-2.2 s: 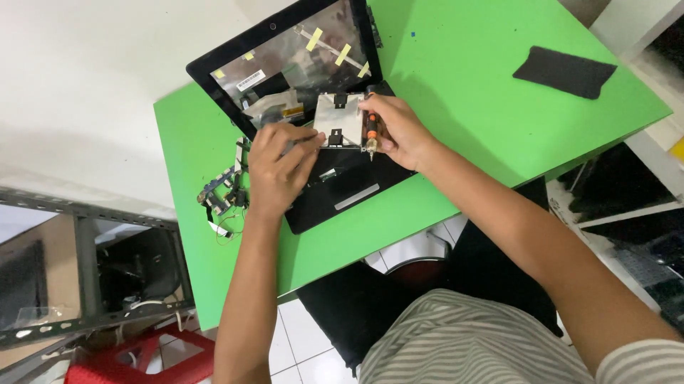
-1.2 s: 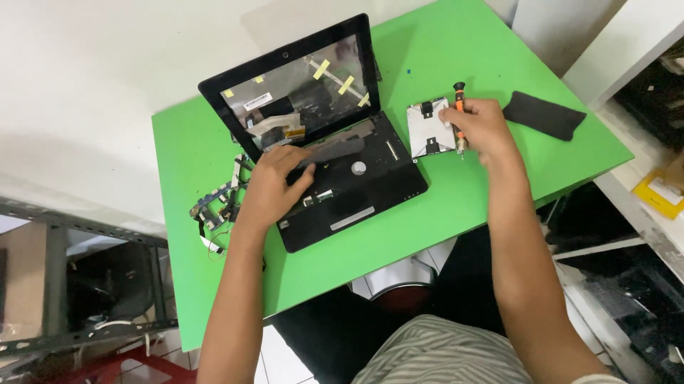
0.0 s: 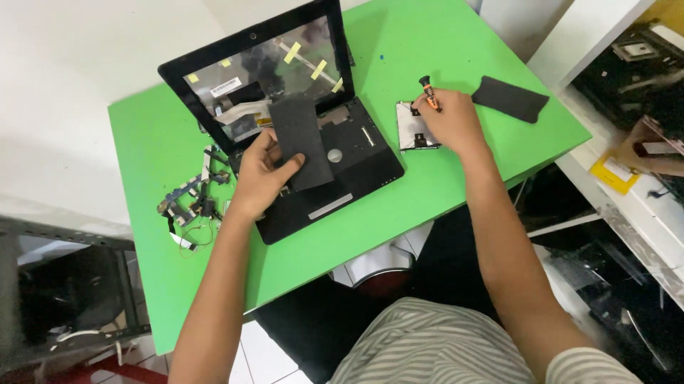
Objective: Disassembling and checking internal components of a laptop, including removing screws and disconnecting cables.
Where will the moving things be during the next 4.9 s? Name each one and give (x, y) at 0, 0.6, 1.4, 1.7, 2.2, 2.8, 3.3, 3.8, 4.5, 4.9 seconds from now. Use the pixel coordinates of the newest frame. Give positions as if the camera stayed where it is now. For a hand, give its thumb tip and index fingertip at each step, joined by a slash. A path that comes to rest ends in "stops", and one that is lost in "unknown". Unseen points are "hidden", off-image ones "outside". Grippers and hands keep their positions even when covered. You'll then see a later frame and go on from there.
silver metal drive bracket: (417, 126) (406, 138) stops
orange and black screwdriver: (432, 100) (446, 111) (432, 90) (399, 84) (227, 158) (223, 162) (222, 167) (210, 184) (270, 134) (332, 108)
black insulating sheet: (301, 144) (304, 141) (397, 110) (407, 108) stops
left hand: (302, 156)/(297, 145) (308, 159)/(303, 138) (175, 143)/(170, 154) (196, 163)/(180, 157) (194, 183)/(183, 166) (176, 166)/(174, 161) (179, 167)/(174, 153) (179, 167)/(176, 155) (241, 150)/(249, 177) (246, 151)/(237, 184)
right hand: (426, 105)/(420, 112) (427, 106)/(411, 106) (417, 103)/(429, 93) (374, 85)/(365, 93) (215, 126)/(219, 147) (210, 165)/(213, 164) (206, 174)/(207, 171) (198, 191)/(199, 187) (273, 111)/(267, 125) (338, 83)/(331, 98)

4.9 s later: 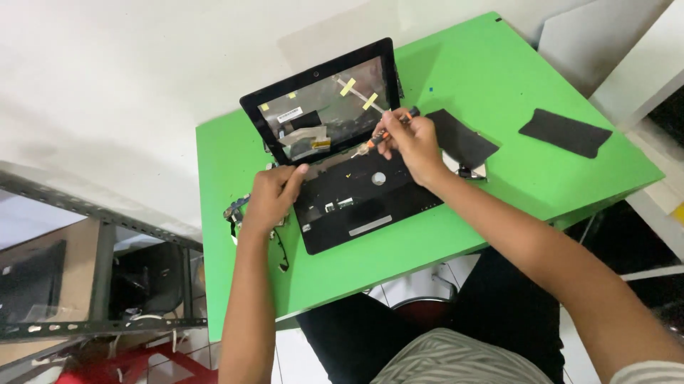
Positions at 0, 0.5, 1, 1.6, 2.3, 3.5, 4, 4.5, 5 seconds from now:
orange and black screwdriver: (383, 134) (411, 104) (402, 119) (409, 118) (411, 105) (406, 113) (394, 122) (390, 157) (385, 166)
small part with ribbon cable: hidden hidden hidden hidden hidden (256, 175) (360, 164) (349, 169) (346, 171)
left hand: (303, 170)/(293, 198) (270, 212)/(269, 215) (273, 202)/(275, 198) (352, 157)/(353, 152) (340, 158)/(342, 152) (249, 170)/(244, 166) (348, 169)/(347, 162) (339, 173)/(333, 170) (337, 172)/(331, 166)
right hand: (390, 113)/(383, 126) (417, 88)/(411, 100) (402, 105)/(399, 115) (408, 98)/(399, 120) (409, 104)/(412, 95) (401, 109)/(399, 105) (395, 110)/(393, 110) (370, 140)/(367, 138) (367, 164)/(365, 165)

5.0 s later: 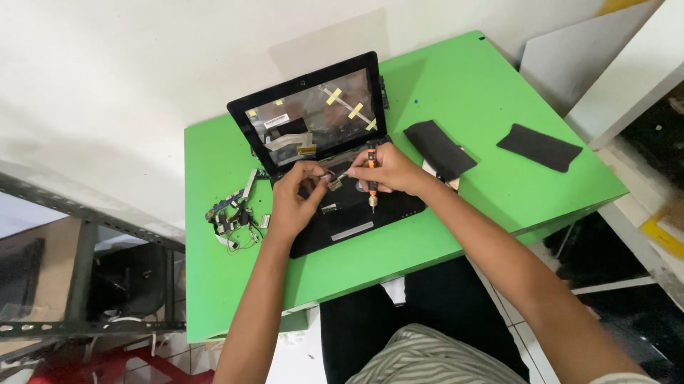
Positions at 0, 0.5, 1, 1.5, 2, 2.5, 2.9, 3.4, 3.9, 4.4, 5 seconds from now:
orange and black screwdriver: (372, 176) (371, 165) (368, 170) (369, 144) (366, 145) (359, 154) (359, 152) (353, 165) (357, 161) (364, 147) (368, 146)
small part with ribbon cable: (335, 179) (339, 176) (338, 183) (321, 170) (300, 165) (299, 166) (294, 159) (291, 160) (313, 166) (310, 171) (317, 178)
left hand: (326, 180)/(320, 175) (325, 177)/(329, 166) (339, 195)/(336, 178) (327, 182)/(323, 175) (303, 172)/(296, 156) (293, 168)/(290, 158) (287, 162)/(291, 162) (285, 167)/(285, 163) (312, 183)/(304, 173) (313, 175)/(309, 176) (311, 184)/(313, 174)
right hand: (355, 174)/(352, 174) (356, 166)/(352, 163) (352, 174)/(347, 167) (367, 145)/(361, 139) (362, 146)/(363, 135) (363, 145)/(357, 145) (363, 143)/(357, 141) (356, 158)/(350, 157) (360, 152)/(354, 152) (372, 141)/(365, 138) (376, 139)/(369, 139)

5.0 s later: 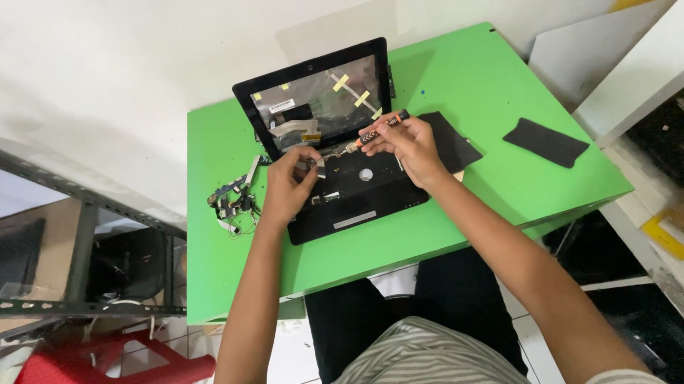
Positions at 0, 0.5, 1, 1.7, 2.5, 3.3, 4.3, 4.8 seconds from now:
small part with ribbon cable: (321, 163) (324, 167) (323, 163) (326, 163) (331, 168) (304, 152) hidden hidden
left hand: (314, 169)/(317, 159) (319, 169)/(321, 160) (317, 165)/(316, 172) (324, 165)/(324, 173) (329, 170)/(330, 173) (308, 165)/(299, 149) (216, 186)/(211, 178) (223, 196)/(212, 186)

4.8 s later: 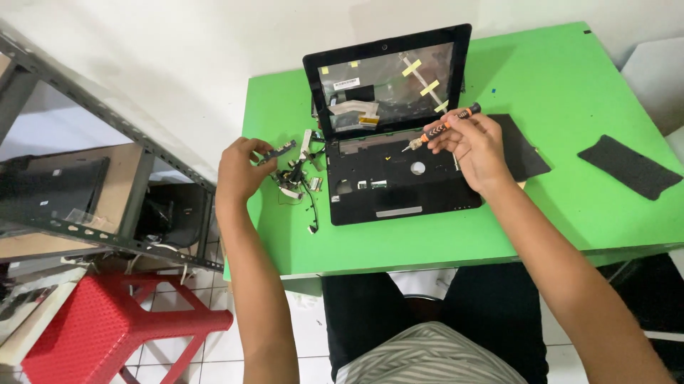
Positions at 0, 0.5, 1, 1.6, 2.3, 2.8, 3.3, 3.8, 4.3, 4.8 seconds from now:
orange and black screwdriver: (440, 129) (448, 128) (455, 127) (454, 128) (447, 132) (454, 129) stops
narrow blue circuit board with ports: (274, 154) (339, 124) (402, 139) (401, 150) (400, 147) (408, 152) (419, 161) (401, 153) (400, 154) (413, 165)
left hand: (277, 165)/(269, 153) (329, 134)/(325, 119) (398, 144)/(404, 134) (398, 156)/(396, 150) (396, 153)/(391, 139) (390, 145)/(388, 121) (413, 180)/(413, 143) (403, 158)/(397, 154) (401, 159)/(402, 148) (400, 160)/(403, 143)
right hand: (455, 116)/(446, 119) (461, 115)/(451, 117) (471, 116)/(461, 119) (468, 117)/(460, 119) (459, 124)/(450, 123) (470, 120)/(460, 120) (469, 119)/(460, 121) (475, 114)/(468, 119) (467, 119)/(458, 121) (469, 116)/(460, 120)

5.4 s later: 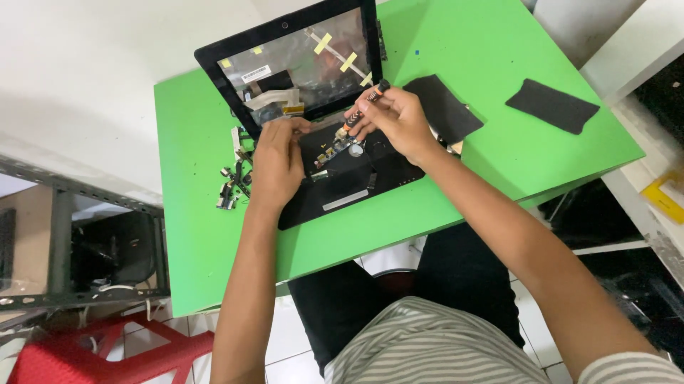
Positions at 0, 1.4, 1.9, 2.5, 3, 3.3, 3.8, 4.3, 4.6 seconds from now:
orange and black screwdriver: (360, 111) (357, 117) (366, 106) (382, 92) (368, 95) (367, 95) (369, 98) stops
narrow blue circuit board with ports: (333, 150) (333, 150) (334, 141) (279, 125) (195, 147) (223, 170) (227, 162) stops
thin looped wire: hidden hidden hidden hidden hidden hidden (225, 187) (205, 156) (205, 152)
left hand: (292, 140)/(311, 129) (313, 143)/(319, 137) (330, 151)/(326, 141) (271, 130)/(270, 124) (195, 165)/(191, 156) (230, 183)/(224, 165) (244, 173)/(239, 174) (198, 142)/(197, 143) (206, 150)/(202, 146)
right hand: (362, 102)/(357, 101) (357, 109)/(353, 107) (370, 95)/(361, 97) (392, 75)/(385, 81) (375, 77)/(370, 84) (375, 77)/(368, 85) (377, 80)/(369, 87) stops

